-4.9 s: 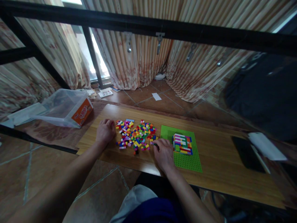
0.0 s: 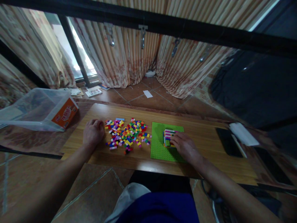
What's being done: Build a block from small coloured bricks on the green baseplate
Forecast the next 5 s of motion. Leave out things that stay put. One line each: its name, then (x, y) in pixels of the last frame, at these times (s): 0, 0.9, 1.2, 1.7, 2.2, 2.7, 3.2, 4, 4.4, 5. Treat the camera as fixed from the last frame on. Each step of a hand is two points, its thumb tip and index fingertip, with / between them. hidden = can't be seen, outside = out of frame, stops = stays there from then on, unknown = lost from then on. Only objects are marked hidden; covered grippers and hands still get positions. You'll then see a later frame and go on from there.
small purple brick: hidden hidden hidden hidden hidden hidden (143, 126) (166, 141) (186, 142) (177, 135)
right hand: (172, 141)/(170, 144) (177, 144)/(178, 148) (153, 176)/(154, 182) (146, 177)/(148, 181) (149, 150)/(144, 146) (140, 143)/(138, 141) (145, 129)/(141, 125) (168, 144)/(164, 140) (186, 144)/(188, 140) (178, 137)/(177, 136)

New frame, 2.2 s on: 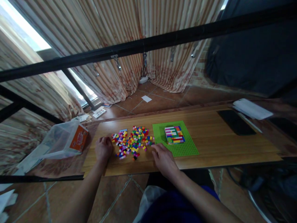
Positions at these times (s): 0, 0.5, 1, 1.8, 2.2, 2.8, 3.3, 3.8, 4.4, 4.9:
small purple brick: hidden hidden (145, 131) (167, 139) (187, 134) (178, 131) (178, 130) (178, 129) hidden hidden
right hand: (155, 151)/(149, 149) (146, 147)/(144, 146) (147, 133)/(143, 131) (168, 141)/(165, 139) (187, 136)/(189, 133) (179, 131)/(178, 131) (178, 131)/(178, 130) (178, 131)/(180, 130) (190, 136)/(193, 136) (158, 149)/(155, 148)

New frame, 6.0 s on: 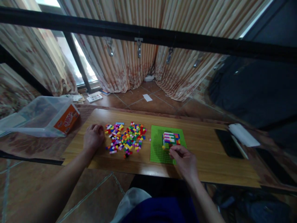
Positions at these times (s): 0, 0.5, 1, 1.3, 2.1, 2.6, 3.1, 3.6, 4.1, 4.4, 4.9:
small yellow brick: (164, 147) (154, 140) (152, 141) (150, 141) (179, 140) (178, 139) (181, 138) (177, 137) hidden hidden hidden
right hand: (169, 148)/(170, 150) (161, 147)/(157, 145) (155, 142)/(150, 142) (152, 144)/(148, 144) (179, 141)/(177, 142) (180, 141)/(177, 140) (181, 139)/(181, 138) (178, 137)/(179, 137) (183, 137)/(181, 137) (181, 140)/(179, 139) (150, 142)/(146, 139)

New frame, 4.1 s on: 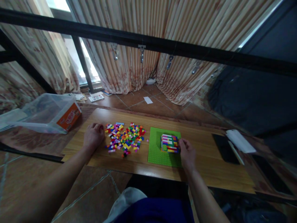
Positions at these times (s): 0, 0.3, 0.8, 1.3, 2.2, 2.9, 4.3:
small blue brick: (143, 139) (143, 139) (143, 139) (143, 139) (178, 144) (175, 143) hidden
right hand: (180, 140)/(179, 140) (179, 143)/(177, 141) (148, 142)/(145, 140) (144, 141)/(141, 140) (179, 146)/(177, 144) (177, 145)/(175, 144) (175, 143)/(175, 139)

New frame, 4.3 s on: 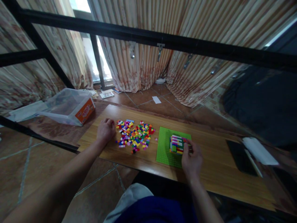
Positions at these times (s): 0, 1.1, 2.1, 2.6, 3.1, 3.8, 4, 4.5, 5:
small toy brick: hidden (130, 149) (147, 136) (151, 138) (151, 140) (149, 140) (146, 138) (148, 141) (151, 155)
left hand: (113, 124)/(114, 124) (113, 124)/(115, 125) (113, 125)/(115, 125) (113, 124)/(115, 124) (113, 124)/(115, 125) (118, 129)/(123, 127) (122, 132)/(127, 130) (122, 129)/(125, 125) (120, 134)/(124, 131)
right hand: (186, 144)/(185, 140) (131, 151)/(127, 151) (146, 137)/(146, 134) (152, 138)/(151, 139) (151, 139)/(150, 138) (150, 142)/(147, 140) (148, 140)/(144, 140) (150, 144)/(146, 142) (153, 158)/(149, 157)

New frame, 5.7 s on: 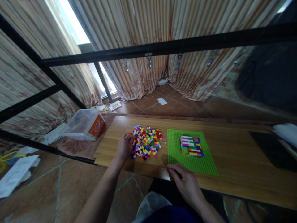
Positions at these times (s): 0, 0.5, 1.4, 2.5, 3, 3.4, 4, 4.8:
small toy brick: (168, 167) (168, 166) (169, 166) (199, 199) (207, 155) (201, 147) (200, 148) (202, 144)
left hand: (132, 139)/(135, 139) (136, 138)/(139, 136) (133, 139)/(134, 138) (201, 202)/(194, 195) (181, 177)/(177, 176) (159, 171)/(158, 169) stops
right hand: (171, 169)/(165, 169) (171, 169)/(166, 169) (171, 169)/(165, 168) (201, 205)/(191, 197) (211, 158)/(204, 155) (203, 149)/(197, 148) (201, 149)/(196, 148) (204, 146)/(201, 143)

